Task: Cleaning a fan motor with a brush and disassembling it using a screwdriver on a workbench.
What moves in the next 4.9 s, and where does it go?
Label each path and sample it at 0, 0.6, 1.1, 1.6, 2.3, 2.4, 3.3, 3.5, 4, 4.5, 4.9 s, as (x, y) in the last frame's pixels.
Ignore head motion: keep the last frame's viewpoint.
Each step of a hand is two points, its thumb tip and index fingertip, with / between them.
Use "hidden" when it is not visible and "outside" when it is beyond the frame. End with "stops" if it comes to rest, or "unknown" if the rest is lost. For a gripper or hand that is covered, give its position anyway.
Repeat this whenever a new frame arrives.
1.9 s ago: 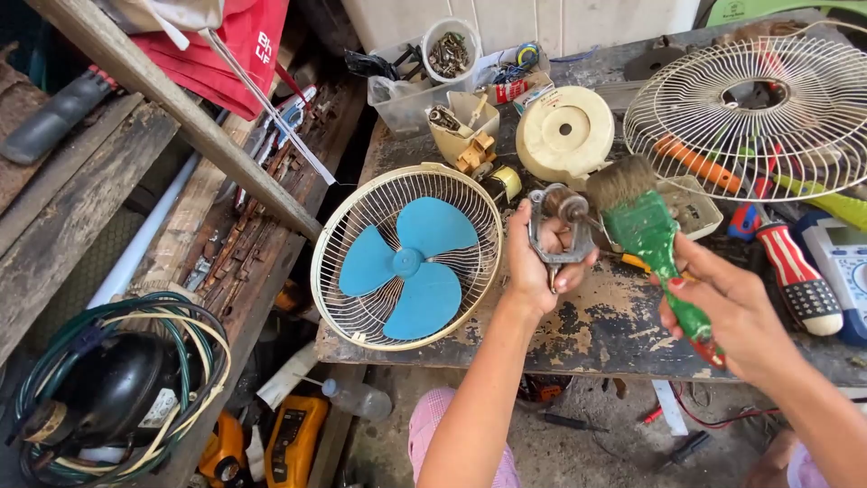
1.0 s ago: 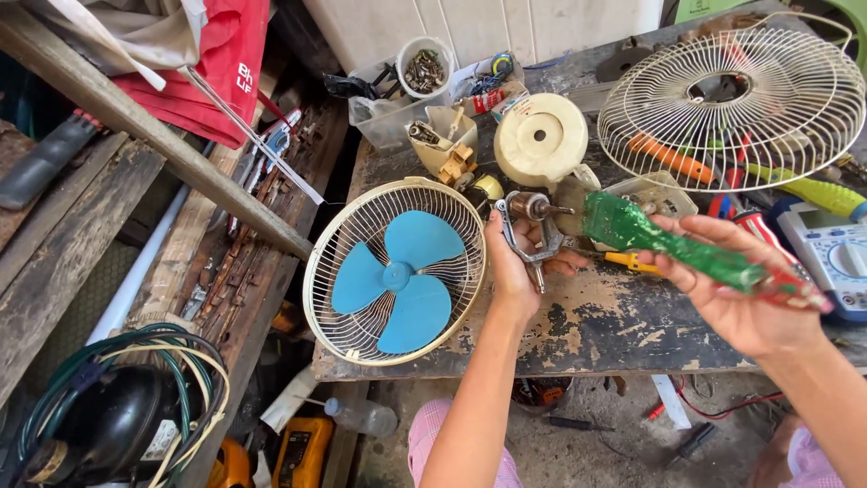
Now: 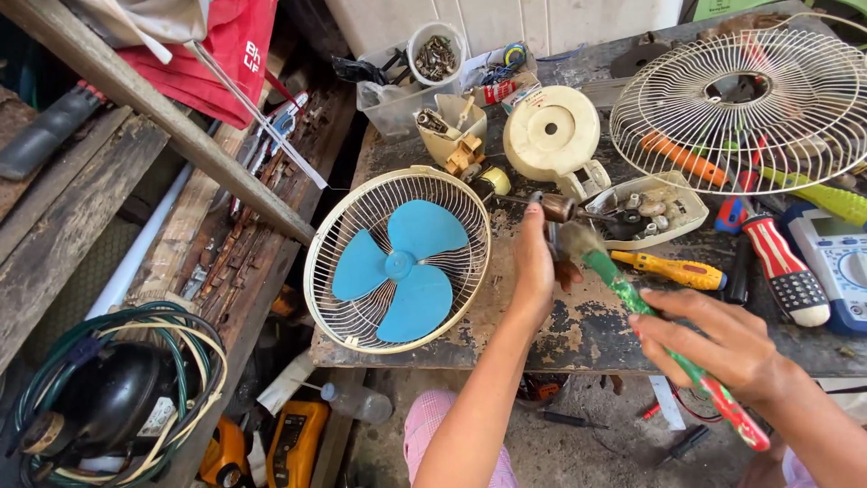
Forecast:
green and red paintbrush: (637, 309) (709, 288) (732, 245) (699, 266) (697, 275) (710, 258) (673, 262) (683, 260) (732, 264) (691, 287) (656, 280)
metal motor bracket with rotor: (554, 221) (565, 219) (597, 229) (583, 223) (573, 223) (575, 220) (564, 229) (573, 235) (581, 267) (563, 266) (559, 266)
left hand: (534, 208)/(570, 228) (540, 207)/(566, 242) (573, 226)/(593, 258) (563, 219)/(571, 254) (551, 215)/(585, 242) (554, 217)/(573, 244) (575, 235)/(551, 257) (566, 234)/(554, 269) (570, 260)/(533, 289) (551, 278)/(530, 254) (531, 267)/(523, 246)
right hand: (644, 326)/(639, 326) (701, 290)/(702, 280) (738, 243)/(751, 244) (702, 261)/(709, 262) (694, 274)/(698, 267) (707, 261)/(723, 256) (676, 269)/(670, 250) (680, 266)/(685, 262) (737, 260)/(736, 251) (692, 293)/(693, 286) (663, 294)/(655, 285)

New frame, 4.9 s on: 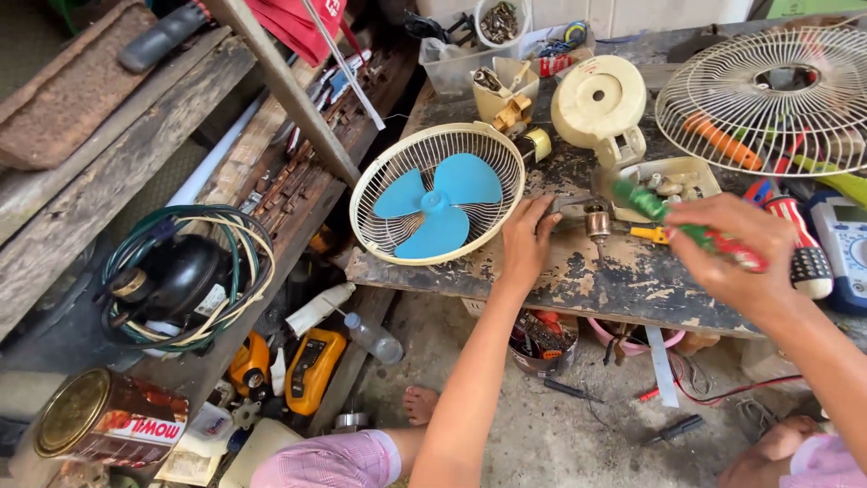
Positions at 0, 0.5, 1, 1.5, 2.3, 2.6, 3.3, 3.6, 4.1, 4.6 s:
green and red paintbrush: (668, 217) (635, 266) (652, 240) (650, 264) (623, 239) (674, 214) (634, 238) (602, 247) (676, 225) (697, 225)
metal motor bracket with rotor: (583, 217) (577, 209) (579, 210) (577, 204) (564, 201) (574, 205) stops
right hand: (673, 231)/(666, 220) (639, 285)/(637, 278) (655, 267)/(654, 256) (657, 293)/(657, 276) (629, 278)/(621, 259) (688, 225)/(687, 211) (648, 253)/(648, 232) (612, 277)/(608, 258) (691, 229)/(689, 215) (723, 222)/(712, 216)

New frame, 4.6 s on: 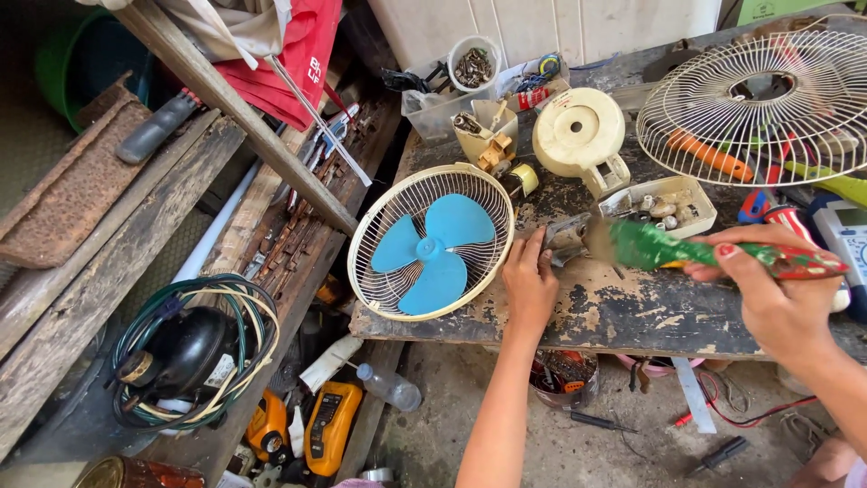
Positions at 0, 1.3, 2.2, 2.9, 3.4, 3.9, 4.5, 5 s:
green and red paintbrush: (696, 253) (637, 264) (633, 269) (640, 267) (627, 272) (628, 268) (703, 246) (726, 255)
left hand: (546, 256)/(542, 229) (543, 252)/(544, 226) (543, 261)/(545, 227) (541, 258)/(543, 227) (540, 260)/(542, 229) (540, 257)/(543, 230) (555, 258)/(545, 239) (579, 232)/(566, 200)
right hand: (722, 249)/(710, 243) (652, 263)/(645, 256) (650, 263)/(639, 258) (659, 256)/(650, 251) (637, 272)/(629, 264) (637, 268)/(633, 259) (721, 235)/(714, 233) (750, 242)/(740, 240)

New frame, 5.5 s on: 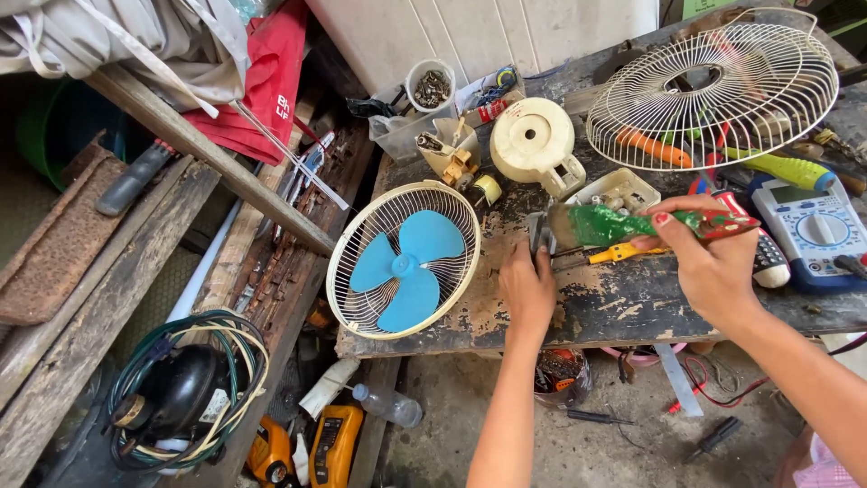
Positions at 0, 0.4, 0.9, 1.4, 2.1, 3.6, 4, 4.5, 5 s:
green and red paintbrush: (643, 225) (610, 237) (609, 227) (589, 242) (595, 237) (598, 249) (606, 243) (591, 243) (569, 266)
metal motor bracket with rotor: (542, 235) (523, 239) (521, 243) (516, 248) (523, 242) (521, 240) (521, 242) (520, 244) (520, 236)
left hand: (537, 252)/(540, 250) (517, 249)/(524, 233) (509, 248)/(515, 233) (511, 251)/(512, 237) (511, 247)/(517, 236) (506, 253)/(504, 236) stops
right hand: (657, 218)/(651, 217) (626, 240)/(615, 232) (628, 234)/(619, 219) (607, 250)/(594, 233) (607, 246)/(602, 238) (619, 239)/(607, 238) (620, 242)/(609, 234) (603, 254)/(598, 243) (584, 281)/(578, 268)

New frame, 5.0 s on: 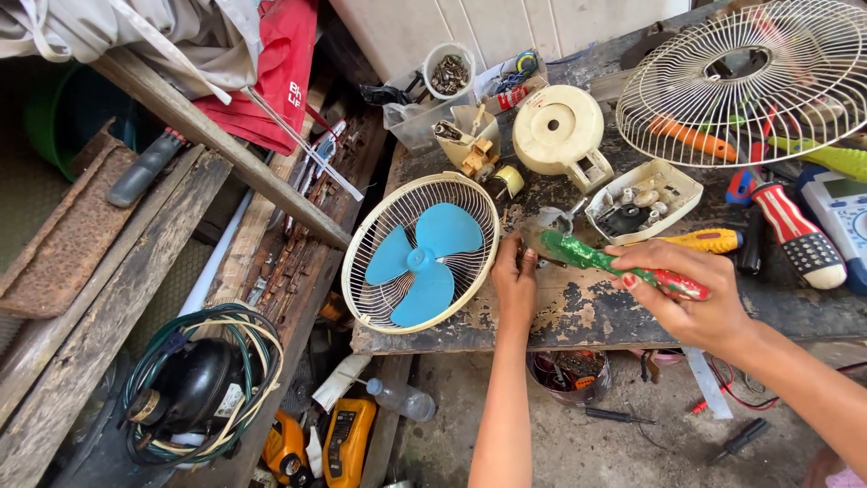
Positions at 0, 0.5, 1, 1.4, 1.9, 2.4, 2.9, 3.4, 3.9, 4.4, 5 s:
green and red paintbrush: (607, 263) (623, 237) (624, 257) (623, 259) (631, 244) (654, 229) (615, 251) (642, 260) (641, 237) (648, 241) (649, 248)
right hand: (623, 280)/(616, 265) (644, 250)/(636, 238) (645, 248)/(631, 251) (649, 242)/(637, 248) (657, 237)/(646, 228) (682, 220)/(669, 218) (638, 262)/(630, 246) (660, 252)/(648, 252) (654, 244)/(650, 225) (669, 238)/(657, 228) (666, 256)/(656, 243)

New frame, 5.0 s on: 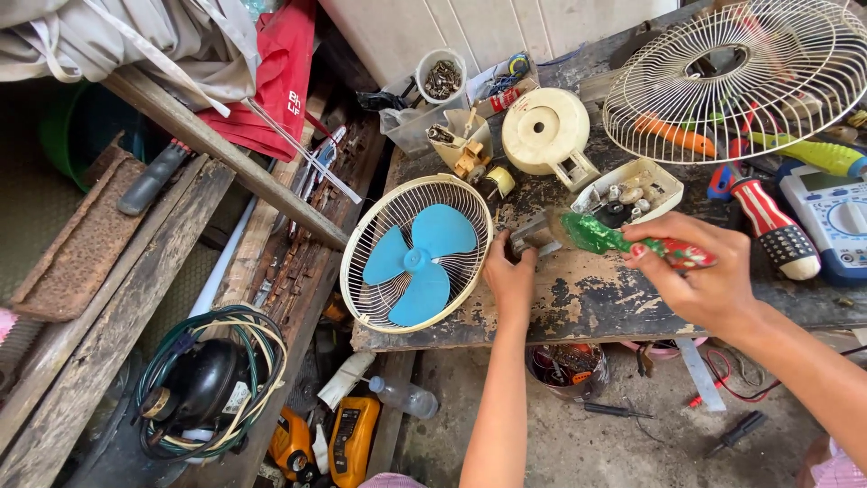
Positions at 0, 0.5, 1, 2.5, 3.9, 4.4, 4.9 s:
green and red paintbrush: (623, 243) (654, 222) (655, 229) (594, 267) (617, 242) (604, 235) (600, 248)
metal motor bracket with rotor: (534, 237) (549, 238) (541, 241) (532, 245) (529, 248) (523, 241) (518, 244)
left hand: (532, 252)/(509, 231) (524, 256)/(531, 225) (560, 263)/(530, 247) (513, 269)/(504, 253) stops
right hand: (640, 250)/(629, 237) (672, 218)/(662, 216) (676, 219)/(664, 218) (613, 260)/(601, 258) (634, 240)/(624, 229) (618, 245)/(616, 237) (627, 241)/(619, 238)

